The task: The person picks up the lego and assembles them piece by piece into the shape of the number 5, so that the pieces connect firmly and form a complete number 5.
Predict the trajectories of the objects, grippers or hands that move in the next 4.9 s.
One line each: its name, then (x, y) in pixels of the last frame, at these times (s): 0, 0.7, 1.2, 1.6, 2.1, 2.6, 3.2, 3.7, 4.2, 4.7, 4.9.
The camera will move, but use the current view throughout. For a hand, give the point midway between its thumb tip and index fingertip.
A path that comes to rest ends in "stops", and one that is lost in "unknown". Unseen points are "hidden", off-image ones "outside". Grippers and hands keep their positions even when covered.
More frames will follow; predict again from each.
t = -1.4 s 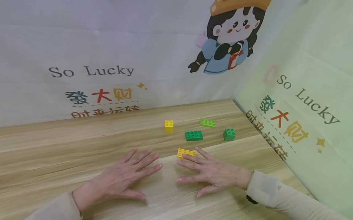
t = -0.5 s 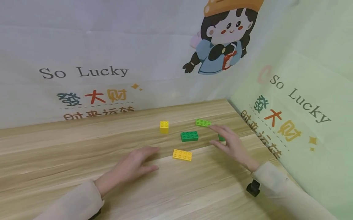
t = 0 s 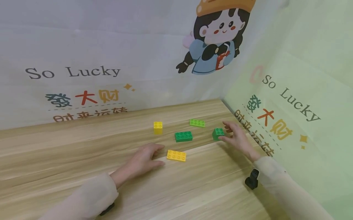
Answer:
green square brick: (218, 134) (210, 137) (189, 148) (185, 150) (184, 151) stops
left hand: (161, 151) (167, 151) stops
right hand: (214, 128) (204, 136) (185, 146) (181, 150) (179, 150) stops

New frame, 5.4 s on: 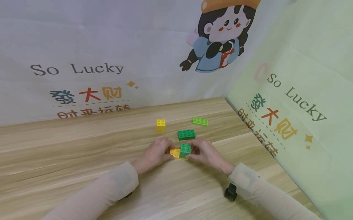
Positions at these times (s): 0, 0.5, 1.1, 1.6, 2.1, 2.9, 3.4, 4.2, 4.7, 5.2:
long dark green brick: (186, 134) (186, 134) (186, 134) (186, 135) (187, 135) (188, 134) (186, 138) (185, 140) (183, 142) (182, 143)
right hand: (181, 149) (181, 150) (189, 137) (186, 131) (185, 132) (187, 136) (186, 140) (184, 142) stops

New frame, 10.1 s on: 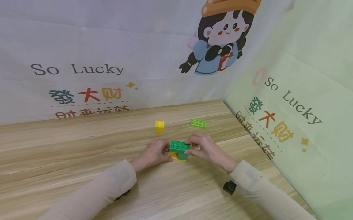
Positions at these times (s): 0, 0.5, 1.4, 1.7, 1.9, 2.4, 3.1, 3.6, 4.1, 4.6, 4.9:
yellow square brick: (159, 126) (159, 126) (159, 126) (159, 126) (159, 126) (160, 127) (160, 127) (161, 128) (163, 129) (171, 133) (175, 136)
left hand: (168, 152) (168, 152) (167, 151) (159, 142) (155, 135) (154, 126) (157, 124) (158, 126) (160, 128) (168, 132) (171, 135)

